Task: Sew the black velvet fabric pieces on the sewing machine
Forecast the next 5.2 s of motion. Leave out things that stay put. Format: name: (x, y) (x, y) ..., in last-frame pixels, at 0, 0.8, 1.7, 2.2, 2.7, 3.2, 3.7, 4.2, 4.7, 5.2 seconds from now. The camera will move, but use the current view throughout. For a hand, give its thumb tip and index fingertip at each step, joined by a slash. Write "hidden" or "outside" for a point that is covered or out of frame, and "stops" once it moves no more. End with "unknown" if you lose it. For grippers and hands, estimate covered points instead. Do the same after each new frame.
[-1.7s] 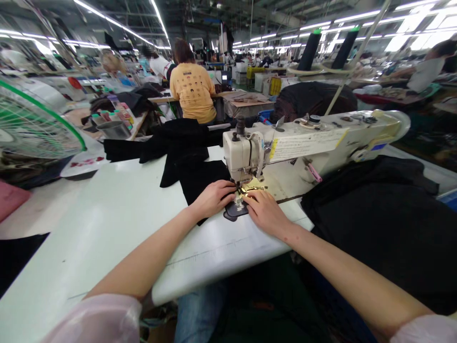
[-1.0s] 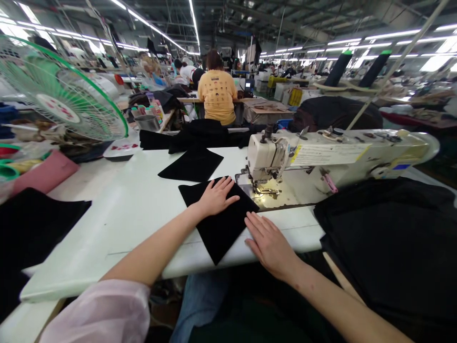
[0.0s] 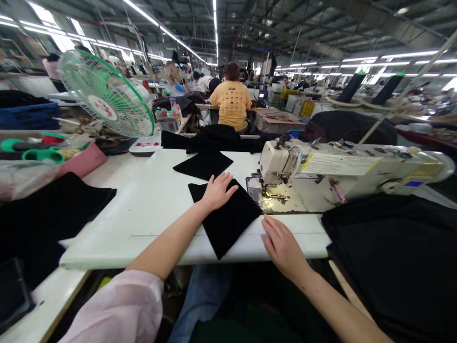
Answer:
black velvet fabric piece: (226, 216) (214, 218) (243, 221) (245, 220) (213, 200) (231, 229) (228, 230) (221, 231) (218, 224) (212, 215)
left hand: (238, 188)/(235, 178) (242, 243)/(249, 236) (228, 197)/(225, 185) (226, 195)/(226, 187) (227, 240)/(252, 222) (226, 222)/(228, 204) (225, 228)/(215, 205) (222, 233)/(213, 210) (224, 234)/(211, 211) (244, 243)/(248, 221)
right hand: (263, 236)/(259, 222) (268, 235)/(263, 223) (286, 224)/(281, 219) (286, 220)/(280, 219) (267, 193)/(264, 187) (259, 227)/(252, 213) (235, 209)/(234, 195) (252, 234)/(241, 221) (275, 246)/(263, 238) (335, 194)/(334, 188)

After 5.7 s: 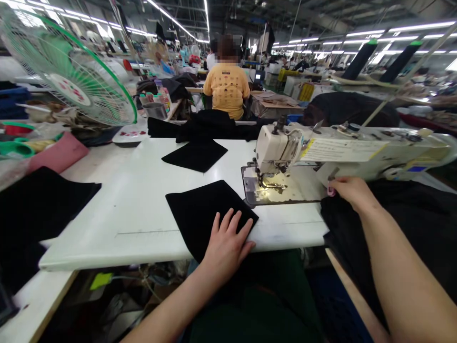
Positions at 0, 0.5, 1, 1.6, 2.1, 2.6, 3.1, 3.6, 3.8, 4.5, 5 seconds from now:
black velvet fabric piece: (207, 215) (212, 220) (214, 224) stops
pink thread snips: (331, 189) (275, 215) (265, 236) (265, 227) (261, 229) (260, 230) (263, 223) (261, 224) (259, 224) stops
left hand: (252, 241)/(252, 221) (242, 249)/(257, 236) (238, 255)/(253, 243) (237, 255)/(253, 243) (238, 255)/(253, 244) (237, 255)/(253, 244) (237, 254)/(254, 241) (235, 255)/(253, 238) (237, 255)/(253, 238) (241, 252)/(253, 236) (242, 251)/(253, 236)
right hand: (330, 179)/(334, 185) (276, 216)/(272, 221) (267, 237)/(259, 232) (267, 230)/(258, 224) (264, 231)/(256, 224) (262, 231)/(255, 226) (264, 227)/(257, 220) (262, 226)/(255, 220) stops

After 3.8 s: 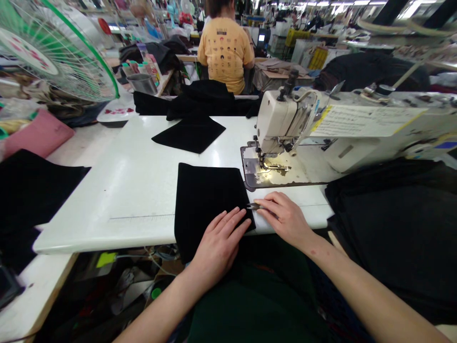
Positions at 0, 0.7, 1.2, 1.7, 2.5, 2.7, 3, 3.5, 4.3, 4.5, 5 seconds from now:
pink thread snips: (258, 207) (259, 204) (257, 204) (257, 206) (258, 201) (258, 201) (258, 201) (254, 201) stops
left hand: (234, 238)/(252, 222) (239, 235)/(251, 220) (239, 235)/(252, 220) (251, 246)/(250, 223) (247, 232)/(249, 217) (246, 232)/(248, 217) (246, 232)/(248, 217) (245, 235)/(249, 218) (246, 236)/(248, 212) (246, 238)/(250, 217) (247, 236)/(249, 221)
right hand: (260, 211)/(251, 204) (261, 207)/(255, 200) (259, 207)/(253, 201) (258, 209)/(252, 202) (258, 203)/(253, 199) (260, 203)/(253, 198) (259, 204)/(253, 199) (257, 202)/(250, 199) stops

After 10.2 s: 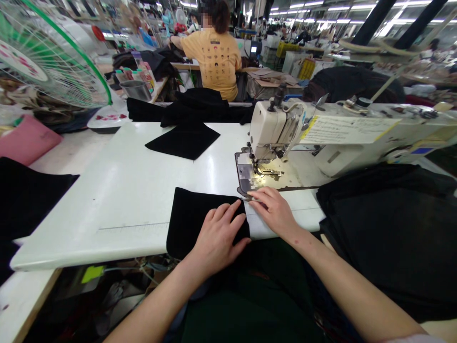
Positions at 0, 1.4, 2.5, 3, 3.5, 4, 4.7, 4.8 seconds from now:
black velvet fabric piece: (205, 227) (230, 229) (235, 233) (239, 234) (228, 254) (230, 259) (236, 269) (238, 268)
pink thread snips: (251, 198) (268, 200) (266, 203) (271, 200) (297, 196) (270, 218) (273, 226) (276, 226)
left hand: (246, 238)/(246, 218) (239, 198)/(244, 199) (240, 206)/(243, 209) (248, 206)/(250, 208) (241, 224)/(244, 226) (237, 220)/(241, 220) (245, 234)/(248, 238) (245, 234)/(248, 236)
right hand: (251, 201)/(247, 194) (261, 201)/(257, 196) (261, 204)/(258, 198) (264, 200)/(263, 196) (301, 183)/(292, 183) (252, 223)/(252, 227) (252, 236)/(257, 241) (255, 235)/(261, 240)

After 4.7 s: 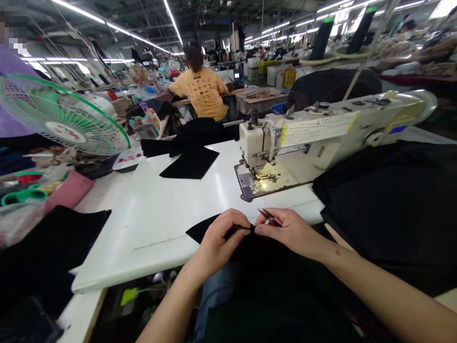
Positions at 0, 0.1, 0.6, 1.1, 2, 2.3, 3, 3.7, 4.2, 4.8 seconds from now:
black velvet fabric piece: (244, 257) (245, 256) (250, 253) (238, 230) (243, 222) (244, 223) (251, 220) (257, 217) (254, 217) (253, 216)
pink thread snips: (269, 218) (271, 218) (279, 195) (349, 189) hidden hidden (288, 196) (291, 202) (302, 196) (321, 192)
left hand: (248, 229)/(250, 231) (248, 229)/(250, 230) (244, 227)/(244, 228) (215, 204)/(211, 203) (250, 183)/(245, 182) (251, 182)/(248, 182) (242, 181)/(241, 182) (239, 181)/(238, 182) (238, 181)/(237, 182) (238, 177)/(236, 178)
right hand: (253, 228)/(258, 233) (254, 227)/(262, 232) (266, 199)/(272, 209) (329, 190)/(335, 201) unknown

